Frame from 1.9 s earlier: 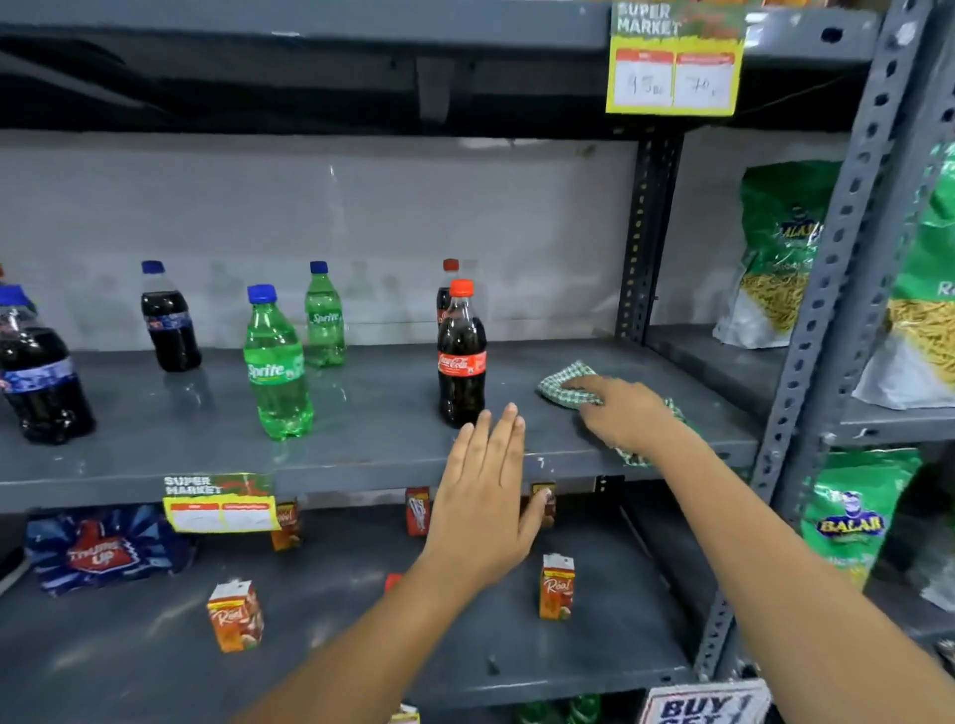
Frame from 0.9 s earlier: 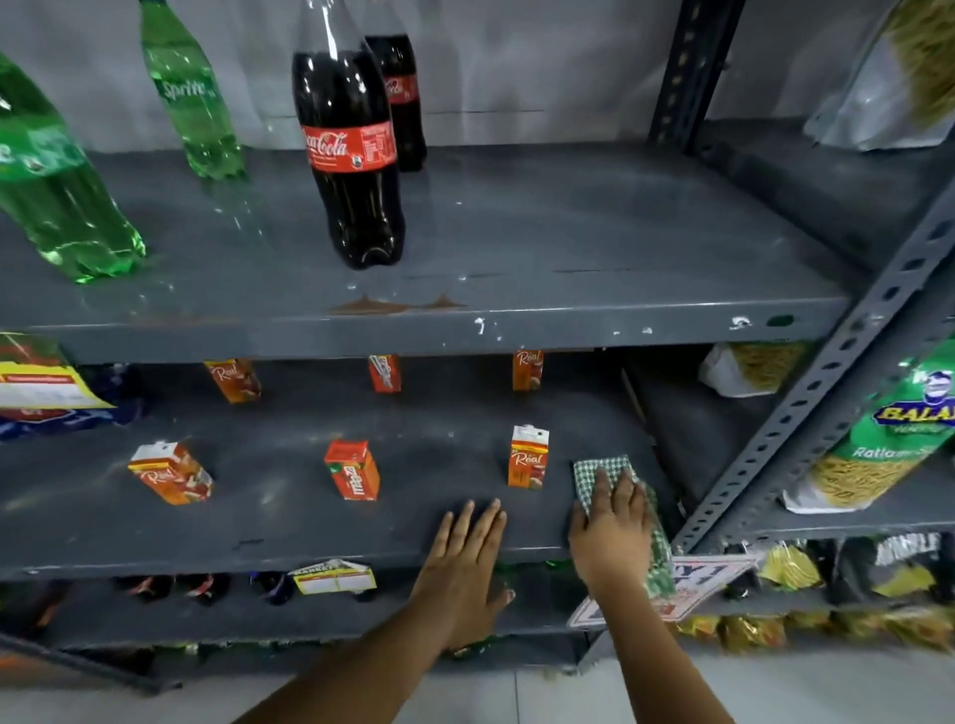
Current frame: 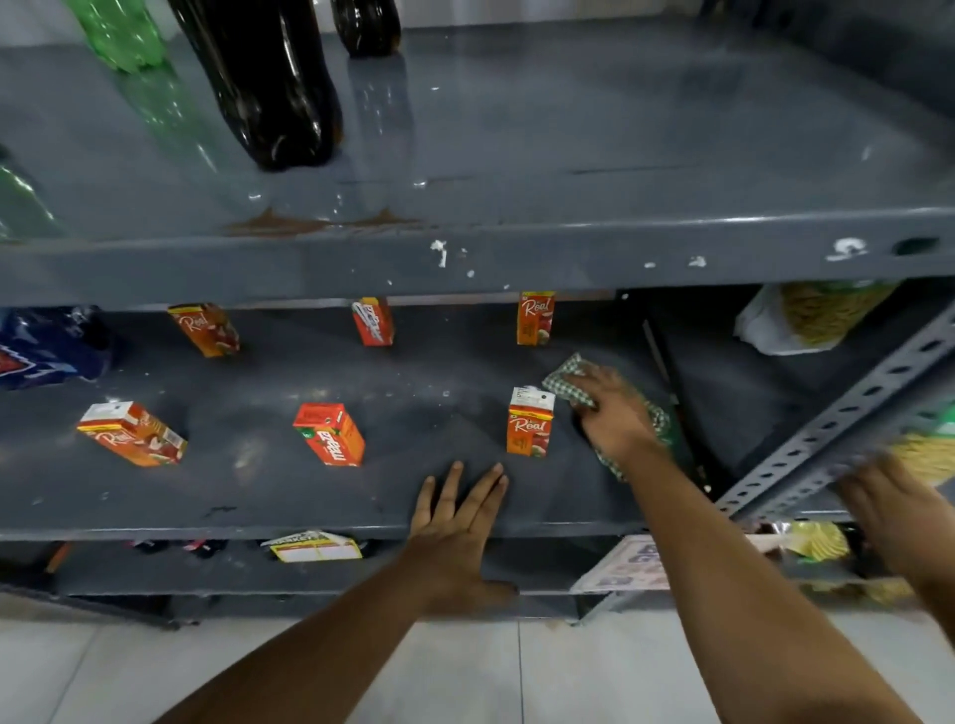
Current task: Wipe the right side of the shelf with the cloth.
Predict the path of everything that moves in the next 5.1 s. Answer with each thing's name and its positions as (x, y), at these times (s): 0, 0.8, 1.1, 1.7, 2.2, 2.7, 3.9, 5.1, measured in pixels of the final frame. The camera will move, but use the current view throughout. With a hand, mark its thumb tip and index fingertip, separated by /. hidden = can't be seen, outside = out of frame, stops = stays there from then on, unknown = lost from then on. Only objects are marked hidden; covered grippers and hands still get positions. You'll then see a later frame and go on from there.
green checkered cloth: (585, 394) (597, 491) (485, 520) (500, 463) (469, 371) (447, 437) (219, 463) (50, 514)
left hand: (518, 587)/(503, 474) (463, 506)/(444, 454) (427, 515)/(412, 463) (421, 505)/(402, 452) (421, 505)/(403, 452) (405, 524)/(383, 464) (197, 564)/(168, 503) (49, 571)/(8, 506)
right hand: (584, 411)/(569, 376) (589, 519)/(579, 468) (485, 541)/(459, 494) (492, 491)/(487, 436) (457, 379)/(452, 335) (416, 458)/(392, 437) (224, 449)/(202, 417) (33, 530)/(3, 497)

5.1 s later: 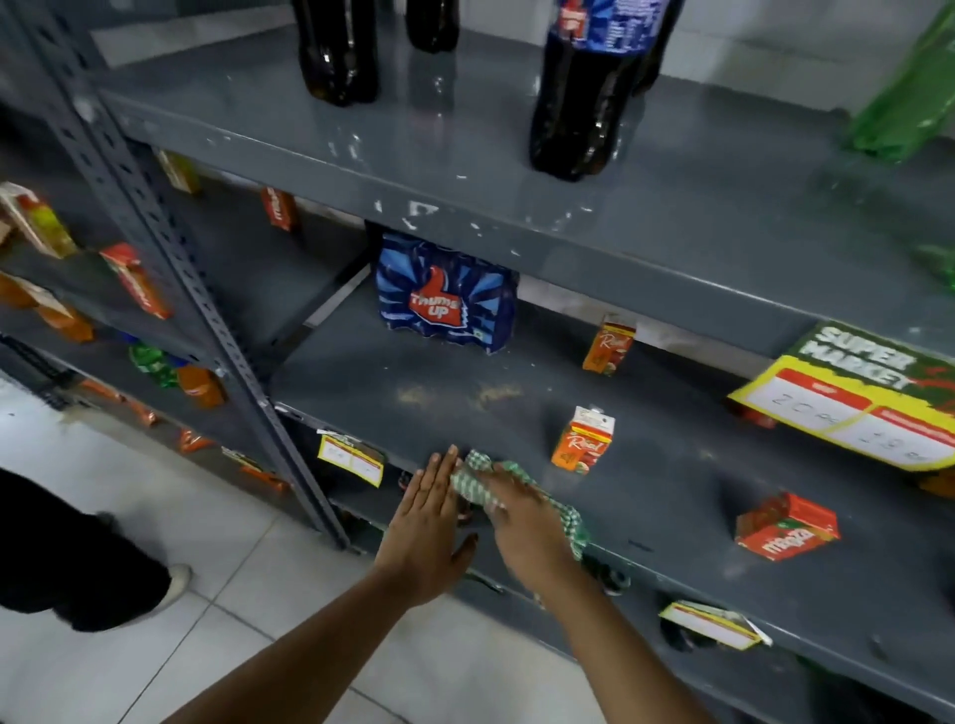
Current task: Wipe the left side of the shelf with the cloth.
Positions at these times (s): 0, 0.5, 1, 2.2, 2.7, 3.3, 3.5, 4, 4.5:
green checkered cloth: (515, 490) (480, 396) (395, 392) (437, 454) (438, 368) (499, 463) (531, 367) (532, 387) (501, 454)
left hand: (477, 532)/(460, 459) (390, 476)/(367, 412) (351, 467)/(330, 397) (396, 397)/(390, 362) (395, 394)/(397, 369) (449, 401)/(447, 367) stops
right hand: (497, 498)/(477, 456) (449, 405)/(450, 367) (384, 418)/(347, 396) (441, 482)/(402, 458) (440, 390)/(418, 355) (500, 420)/(490, 413) (543, 318)/(544, 321) (509, 381)/(512, 346) (481, 484)/(462, 427)

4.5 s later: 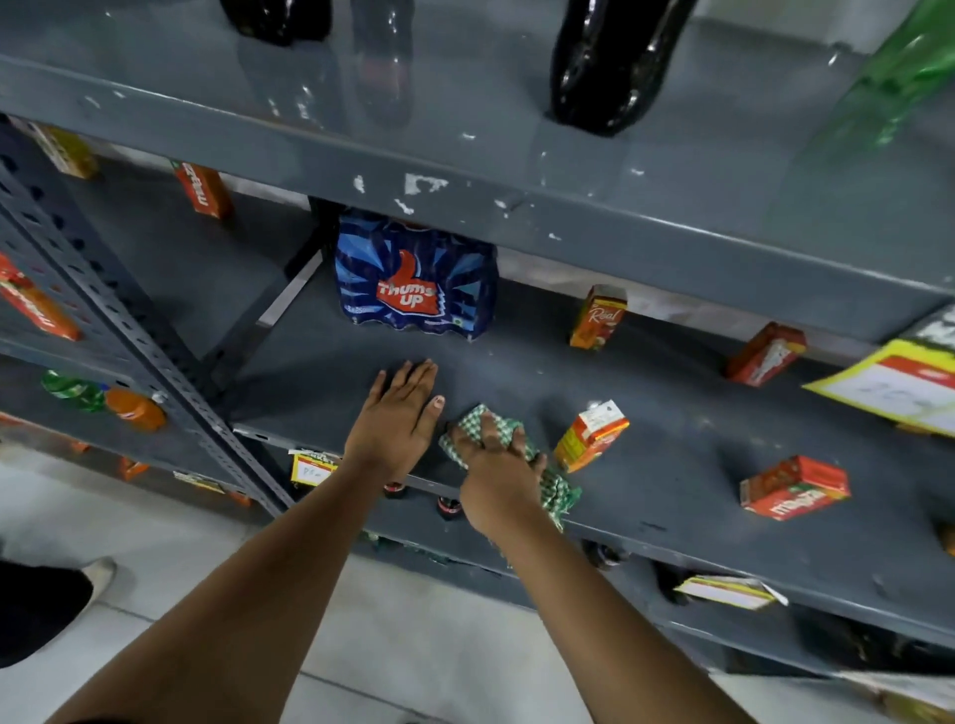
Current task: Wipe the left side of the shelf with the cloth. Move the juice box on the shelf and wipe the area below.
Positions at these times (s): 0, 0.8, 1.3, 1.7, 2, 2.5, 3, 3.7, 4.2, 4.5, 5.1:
green checkered cloth: (500, 451) (672, 544) (569, 363) (639, 471) (643, 438) (649, 392) (652, 471) (682, 572) (892, 610) (847, 421) (710, 424)
orange Real juice box with white top: (592, 436) (589, 432) (571, 410) (579, 425) (589, 435) stops
left hand: (434, 398)/(429, 363) (569, 450)/(561, 415) (550, 419)/(540, 408) (566, 436)/(561, 412) (568, 443)/(561, 420) (603, 472)/(560, 396) (595, 483)/(547, 412) (600, 472)/(547, 436) (699, 539)/(675, 485) (716, 495)/(668, 434) (703, 488)/(656, 431)
right hand: (482, 486)/(453, 427) (680, 541)/(647, 476) (563, 389)/(545, 376) (675, 492)/(628, 515) unknown

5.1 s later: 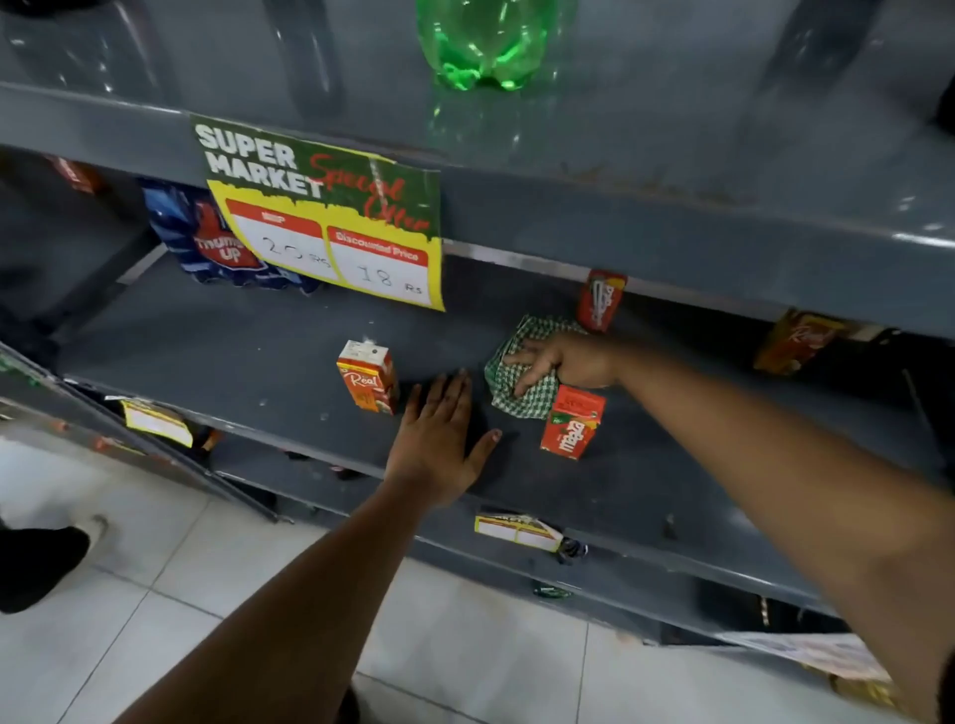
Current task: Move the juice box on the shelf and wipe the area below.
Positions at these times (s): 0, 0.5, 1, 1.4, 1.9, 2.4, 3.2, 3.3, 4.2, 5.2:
green checkered cloth: (525, 366) (563, 375) (623, 381) (642, 384) (617, 409) (619, 484) (641, 476) (637, 509) (686, 411) (730, 559)
red Maaza juice box: (571, 422) (571, 422) (571, 422) (607, 439) (504, 372) (556, 400) (570, 411) stops
left hand: (494, 426)/(464, 373) (496, 429)/(466, 375) (509, 442)/(487, 380) (610, 477)/(606, 405) (534, 392)/(493, 389) (576, 430)/(538, 378) (570, 436)/(560, 409) (569, 447)/(555, 411) (561, 456)/(534, 421) (688, 515)/(696, 466)
right hand: (576, 375)/(517, 390) (603, 400)/(560, 404) (648, 420)/(616, 416) (657, 423)/(610, 413) (616, 430)/(575, 383) (616, 512)/(554, 458) (624, 504)/(601, 452) (626, 542)/(595, 488) (673, 438)/(656, 389) (775, 607)/(727, 529)

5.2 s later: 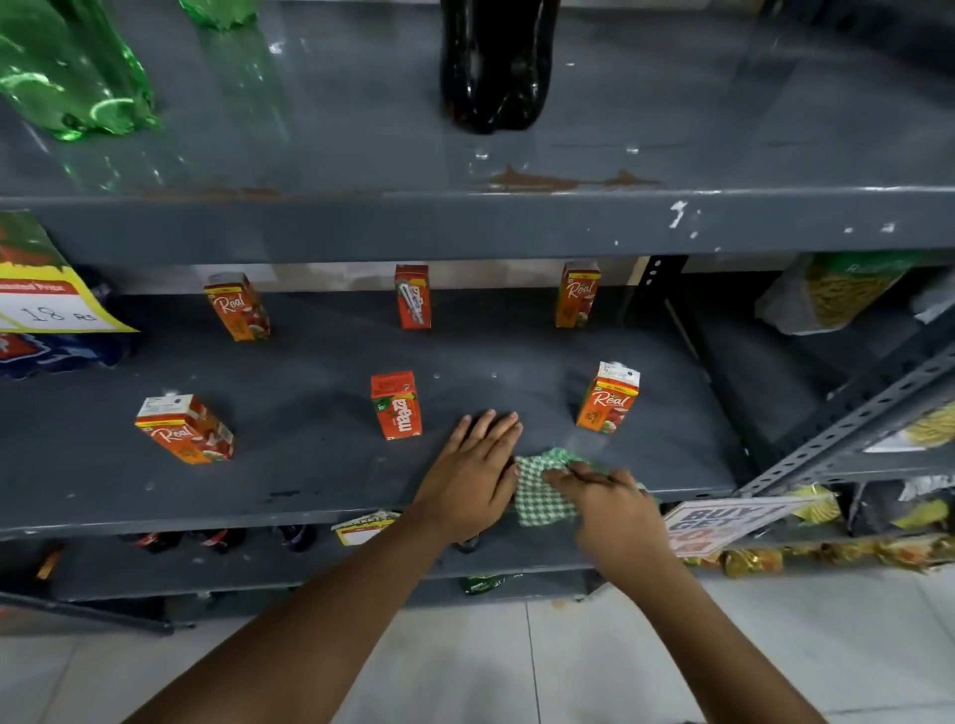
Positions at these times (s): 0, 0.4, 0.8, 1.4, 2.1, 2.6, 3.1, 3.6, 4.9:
green checkered cloth: (552, 485) (678, 445) (644, 414) (527, 367) (544, 362) (645, 418) (659, 416) (633, 553) (363, 545)
left hand: (515, 461)/(516, 419) (536, 463)/(521, 408) (539, 467)/(525, 411) (580, 428)/(560, 376) (592, 423)/(576, 386) (584, 425)/(569, 410) (588, 422)/(573, 398) (548, 472)/(520, 414) (306, 567)/(280, 502)
right hand: (590, 510)/(545, 462) (695, 463)/(671, 411) (660, 421)/(636, 374) (560, 368)/(531, 360) (574, 390)/(553, 380) (682, 427)/(634, 433) (632, 406)/(629, 369) (595, 522)/(570, 490) (338, 498)/(321, 468)

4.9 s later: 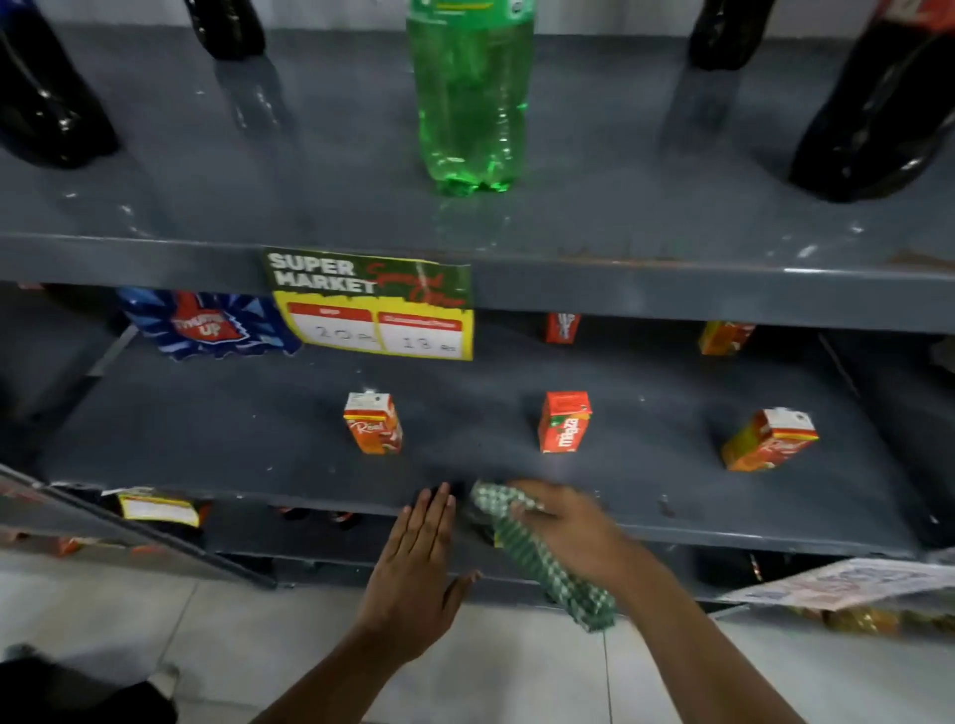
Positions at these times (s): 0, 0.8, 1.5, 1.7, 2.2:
green checkered cloth: (540, 555) (604, 586) outside outside outside
left hand: (476, 565)/(447, 499) (495, 563)/(483, 485) (688, 582)/(692, 502) (950, 564)/outside outside
right hand: (514, 506)/(497, 475) (595, 525)/(569, 496) outside outside outside

